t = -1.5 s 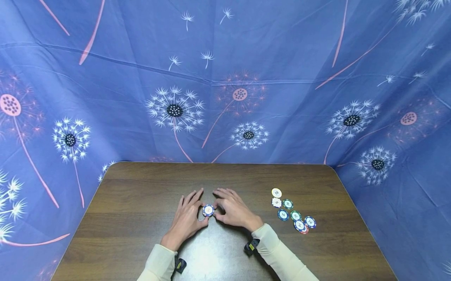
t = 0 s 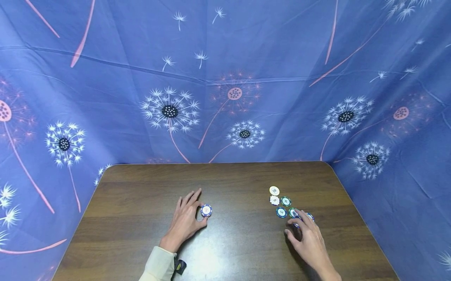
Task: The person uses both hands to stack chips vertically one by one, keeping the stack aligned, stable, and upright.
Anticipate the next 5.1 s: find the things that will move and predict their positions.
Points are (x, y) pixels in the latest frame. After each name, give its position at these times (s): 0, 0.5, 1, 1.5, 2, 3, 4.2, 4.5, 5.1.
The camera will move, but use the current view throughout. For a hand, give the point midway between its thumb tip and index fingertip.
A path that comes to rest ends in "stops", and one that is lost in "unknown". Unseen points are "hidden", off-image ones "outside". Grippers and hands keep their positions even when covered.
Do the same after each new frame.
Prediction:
blue poker chip: (297, 222) (297, 222) (298, 223) (298, 222) (299, 224) (265, 221) (216, 210) (209, 208) (206, 209)
right hand: (292, 230) (306, 226) (305, 227) (306, 227) (306, 229) (272, 225) (220, 212) (214, 211) (211, 212)

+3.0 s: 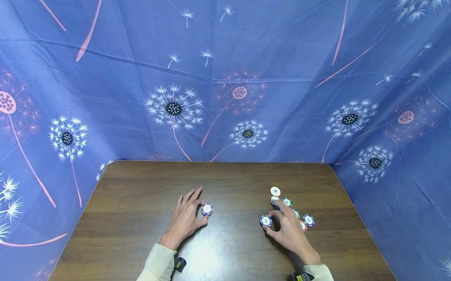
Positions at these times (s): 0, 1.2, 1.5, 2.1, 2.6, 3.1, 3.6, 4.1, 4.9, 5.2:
blue poker chip: (266, 221) (217, 209) (211, 206) (207, 208) stops
right hand: (273, 225) (221, 211) (215, 210) (212, 210) (223, 212) (244, 218) (267, 222) (298, 226) (317, 222) (315, 222)

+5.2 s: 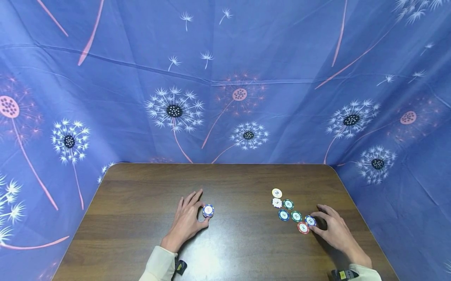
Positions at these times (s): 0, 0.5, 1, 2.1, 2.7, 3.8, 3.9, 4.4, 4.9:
blue poker chip: (311, 221) (311, 221) (313, 221) (304, 218) (265, 211) (217, 209) (215, 208) (210, 208) (209, 209)
right hand: (317, 224) (318, 225) (319, 225) (310, 223) (271, 215) (221, 211) (219, 211) (214, 211) (212, 212)

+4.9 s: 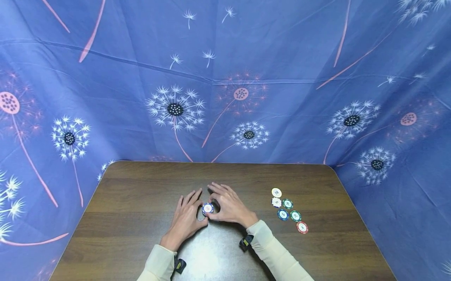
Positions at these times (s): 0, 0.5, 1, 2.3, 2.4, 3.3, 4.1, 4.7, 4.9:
red poker chip: (302, 227) (302, 227) (302, 227) (302, 226) (302, 226) (304, 227) (306, 230) (286, 224) (271, 223)
right hand: (212, 211) (228, 212) (264, 223) (309, 232) (309, 232) (311, 233) (313, 236) (292, 228) (278, 226)

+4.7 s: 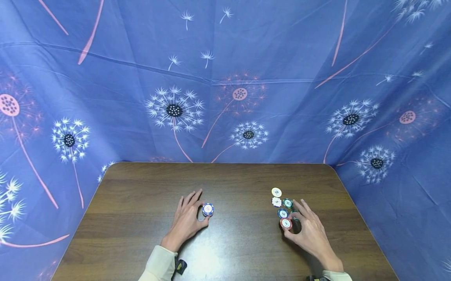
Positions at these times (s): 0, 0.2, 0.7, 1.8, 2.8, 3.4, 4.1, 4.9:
red poker chip: (286, 223) (271, 222) (237, 218) (208, 207) stops
right hand: (292, 228) (278, 226) (243, 222) (214, 210) (229, 215) (252, 225) (273, 231) (298, 217)

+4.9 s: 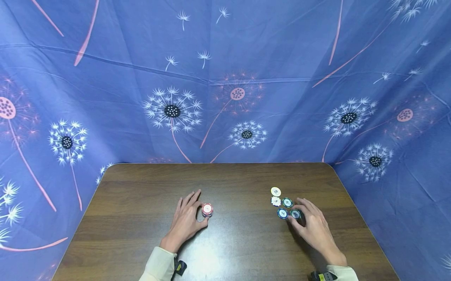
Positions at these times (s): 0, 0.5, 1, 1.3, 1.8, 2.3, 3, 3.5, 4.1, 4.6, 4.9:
green poker chip: (296, 214) (296, 214) (296, 215) (295, 215) (295, 214) (295, 214) (300, 223) (300, 230) (289, 234) (268, 232) (251, 225)
right hand: (297, 216) (302, 217) (302, 220) (303, 221) (302, 219) (302, 218) (306, 228) (307, 236) (295, 241) (274, 237) (257, 230)

